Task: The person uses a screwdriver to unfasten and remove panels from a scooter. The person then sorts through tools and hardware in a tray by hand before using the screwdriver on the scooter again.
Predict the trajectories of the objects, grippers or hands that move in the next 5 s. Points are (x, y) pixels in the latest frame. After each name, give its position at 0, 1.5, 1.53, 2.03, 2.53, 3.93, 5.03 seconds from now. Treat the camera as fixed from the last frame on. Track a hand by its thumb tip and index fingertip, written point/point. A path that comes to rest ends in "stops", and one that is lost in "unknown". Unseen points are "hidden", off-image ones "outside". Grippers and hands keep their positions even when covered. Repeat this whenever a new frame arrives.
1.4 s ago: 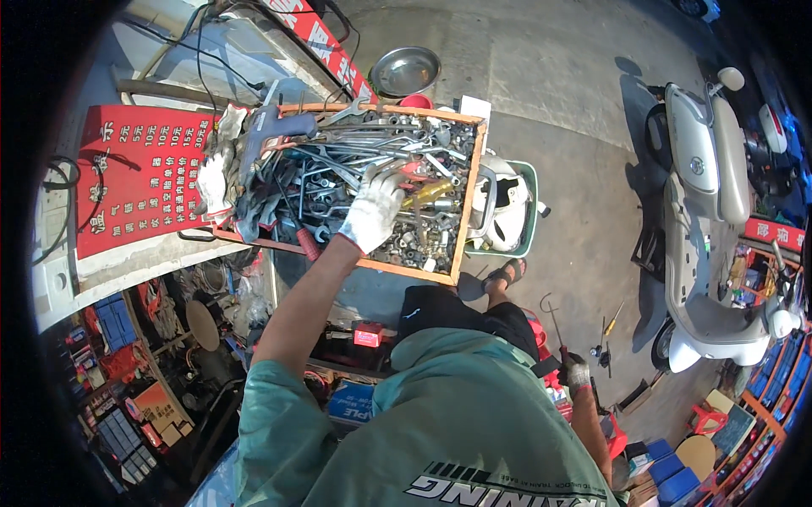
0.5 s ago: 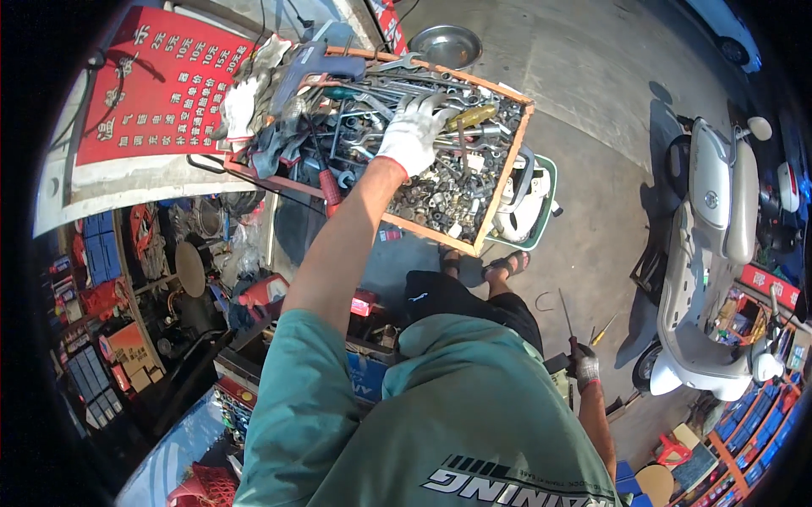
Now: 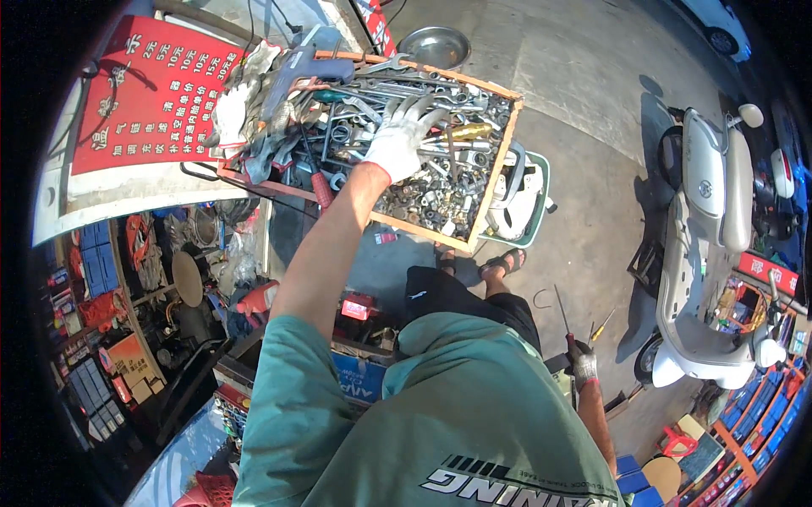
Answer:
long red-handled screwdriver: (568, 332) (519, 240) (517, 240) (527, 249) (546, 258) (548, 252) (537, 240)
yellow-handled screwdriver: (447, 133) (424, 103) (424, 103) (428, 101) stops
left hand: (427, 151)/(444, 110) (424, 125)/(421, 97) (424, 125)/(420, 97) (423, 128)/(422, 100) (429, 138)/(426, 96) (468, 197)/(466, 184) (441, 198)/(441, 180)
right hand: (573, 335)/(568, 343) (541, 259)/(534, 235) (538, 264)/(530, 240) (551, 277)/(547, 248) (568, 289)/(565, 262) (569, 285)/(569, 257) (536, 273)/(544, 248)

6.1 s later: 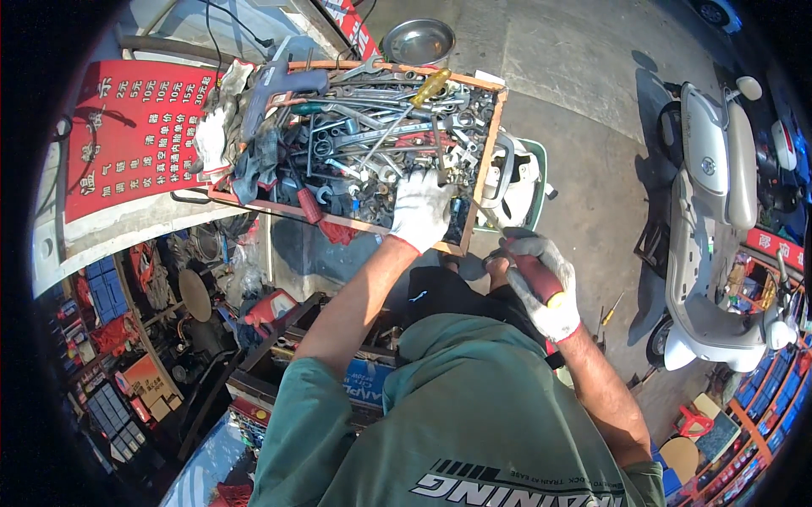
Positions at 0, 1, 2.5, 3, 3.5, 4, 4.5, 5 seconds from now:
long red-handled screwdriver: (510, 246) (522, 230) (530, 241) (501, 240) (529, 245) (507, 236) (531, 246) (499, 242)
left hand: (445, 203)/(452, 191) (439, 214)/(443, 201) (429, 196)/(433, 190) (427, 195)/(432, 188) (426, 192)/(431, 186) (427, 177)/(427, 170) (422, 175)/(424, 170) (415, 177)/(422, 171)
right hand: (514, 269)/(516, 250) (524, 263)/(531, 237) (533, 270)/(538, 248) (504, 267)/(505, 243) (530, 275)/(538, 254) (509, 262)/(512, 244) (532, 275)/(539, 252) (501, 268)/(500, 247)

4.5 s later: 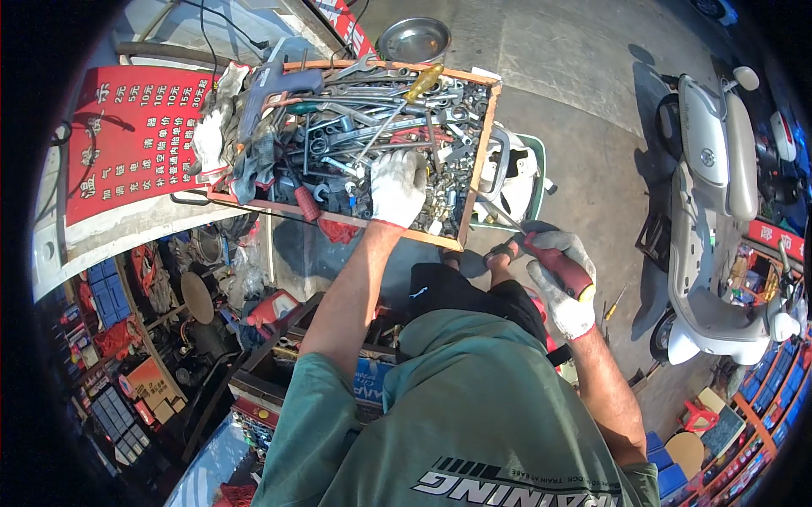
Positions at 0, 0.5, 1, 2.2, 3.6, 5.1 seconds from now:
long red-handled screwdriver: (528, 237) (496, 234) (511, 233) (488, 235) (509, 228) (510, 224)
left hand: (419, 170)/(420, 165) (412, 173)/(418, 166) (427, 189)/(430, 183) (419, 190)/(427, 158) (418, 193)/(421, 178) (417, 194)/(420, 182)
right hand: (530, 266)/(535, 243) (499, 261)/(496, 239) (519, 260)/(519, 238) (488, 260)/(488, 241) (511, 260)/(511, 235) (518, 256)/(522, 231)

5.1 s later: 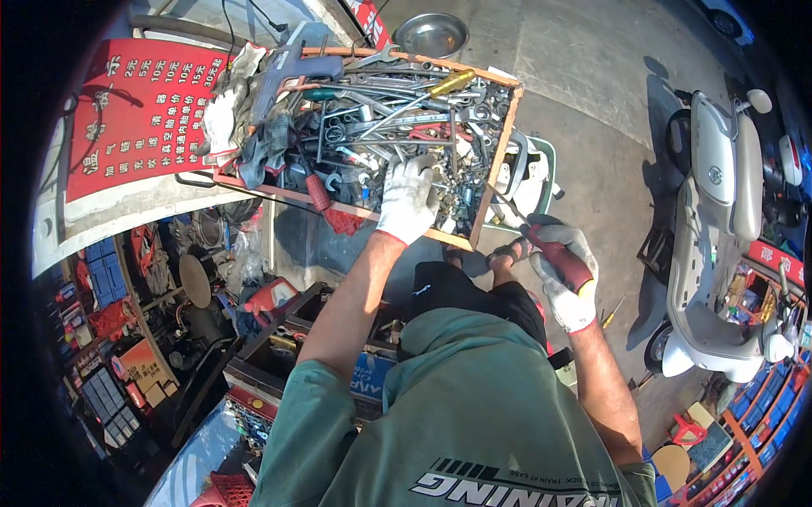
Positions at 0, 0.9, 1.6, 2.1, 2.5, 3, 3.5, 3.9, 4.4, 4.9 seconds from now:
long red-handled screwdriver: (528, 228) (529, 241) (522, 240) (533, 262) (511, 258) (518, 245) (532, 236) (552, 221) stops
left hand: (431, 191)/(436, 178) (429, 182)/(438, 168) (430, 182)/(438, 168) (435, 183)/(443, 174) (441, 193)/(450, 183) (452, 198)/(459, 189) (453, 207)/(460, 188) (451, 206)/(457, 188) (452, 203)/(456, 187) (457, 201)/(460, 189)
right hand: (533, 261)/(539, 237) (534, 273)/(540, 252) (527, 268)/(532, 246) (536, 290)/(542, 270) (513, 284)/(514, 267) (523, 271)/(530, 251) (529, 253)/(537, 235) (562, 231)/(562, 221) (567, 225)/(567, 217) (565, 232)/(564, 222)

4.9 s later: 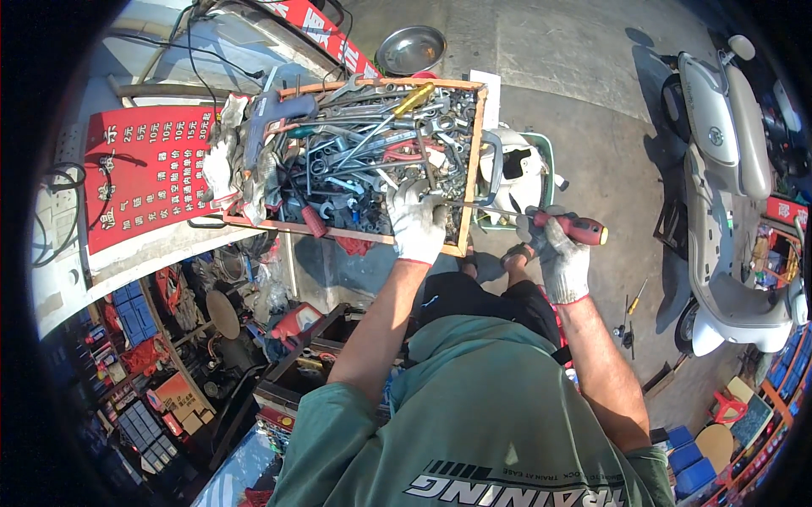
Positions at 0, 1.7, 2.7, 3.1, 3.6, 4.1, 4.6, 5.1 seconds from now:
long red-handled screwdriver: (530, 217) (628, 293) (670, 392) (674, 420) (665, 446) (707, 422) (739, 399) (757, 379)
left hand: (442, 210)/(442, 199) (561, 230)/(560, 231) (703, 330)/(701, 330) (729, 341)/(725, 340) (722, 356)/(721, 355) (721, 386)/(718, 384) (743, 374)/(741, 373) (749, 344)/(746, 344)
right hand: (548, 224)/(548, 214) (624, 293)/(625, 284) (673, 385)/(672, 388) (679, 414)/(676, 419) (669, 441)/(666, 445) (691, 441)/(691, 436) (735, 417)/(733, 410) (758, 394)/(756, 387)

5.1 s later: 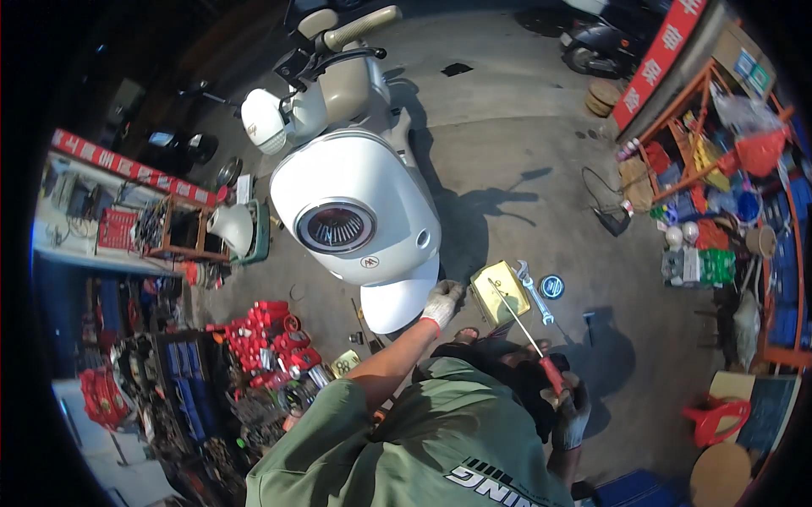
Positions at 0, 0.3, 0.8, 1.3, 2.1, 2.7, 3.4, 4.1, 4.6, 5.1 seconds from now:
long red-handled screwdriver: (538, 351) (588, 300) (621, 208) (536, 113) (464, 50) (458, 38) (437, 55) (425, 70) (415, 64) (409, 75)
left hand: (461, 284)/(463, 288) (452, 284)/(450, 288) (402, 296)/(411, 294) (365, 279)/(369, 276) (437, 135)/(440, 133) (433, 101)/(437, 95) (424, 125)/(426, 117) (421, 142)/(421, 134) (427, 125)/(417, 119) (421, 110)/(418, 116)
right hand: (566, 391)/(567, 375) (627, 323)/(618, 313) (661, 215)/(649, 210) (572, 97)/(563, 100) (480, 31)/(474, 37) (465, 19)/(462, 27) (440, 30)/(436, 41) (432, 47)/(424, 53) (416, 46)/(413, 52) (409, 58)/(406, 65)

